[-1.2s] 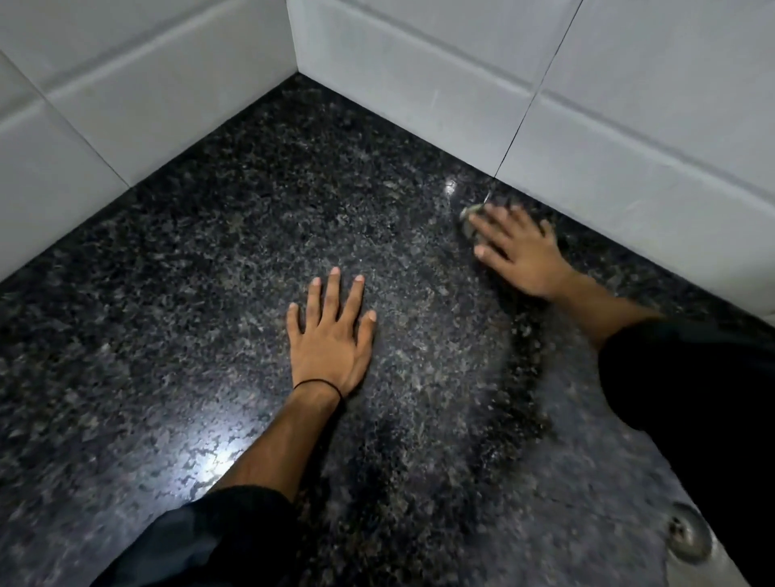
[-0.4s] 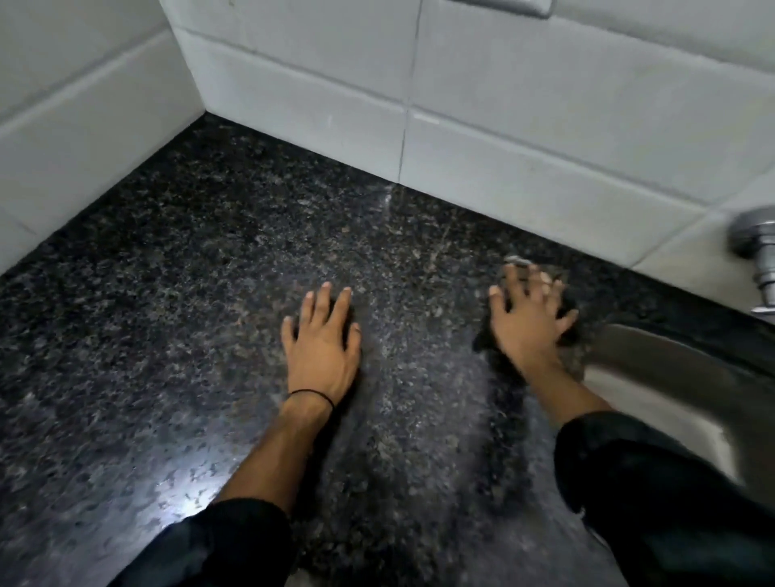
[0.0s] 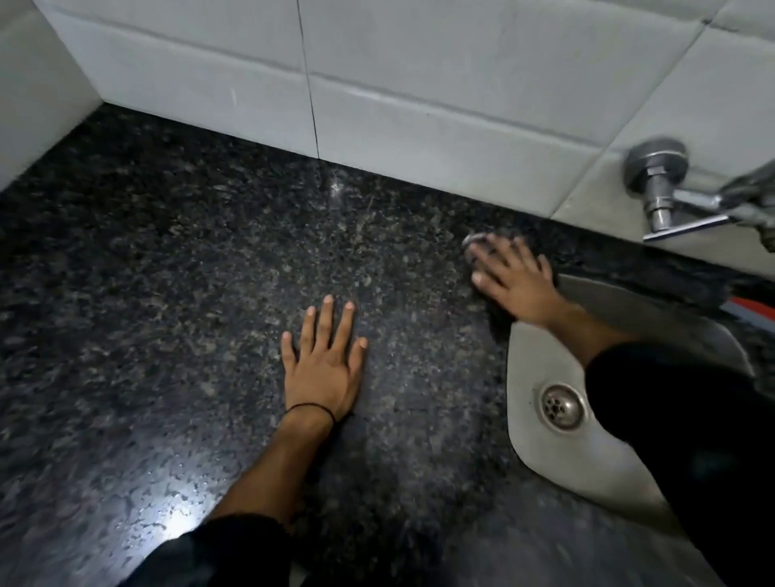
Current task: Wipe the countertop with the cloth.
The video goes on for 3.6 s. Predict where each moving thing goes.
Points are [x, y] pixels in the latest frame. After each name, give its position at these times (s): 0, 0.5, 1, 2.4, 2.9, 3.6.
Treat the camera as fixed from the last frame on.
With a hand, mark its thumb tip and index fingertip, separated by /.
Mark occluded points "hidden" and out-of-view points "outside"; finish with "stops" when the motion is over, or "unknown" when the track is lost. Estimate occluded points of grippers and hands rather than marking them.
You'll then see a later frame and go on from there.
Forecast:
dark checked cloth: [494, 260] [421, 434] [393, 385] outside outside outside
left hand: [360, 340]/[346, 302] [341, 355]/[332, 317] [303, 482]/[271, 443] [436, 561]/[421, 496] [437, 562]/[424, 496] outside/[567, 579]
right hand: [475, 273]/[473, 244] [411, 496]/[382, 451] [355, 421]/[350, 376] outside/[465, 559] outside/[583, 553] outside

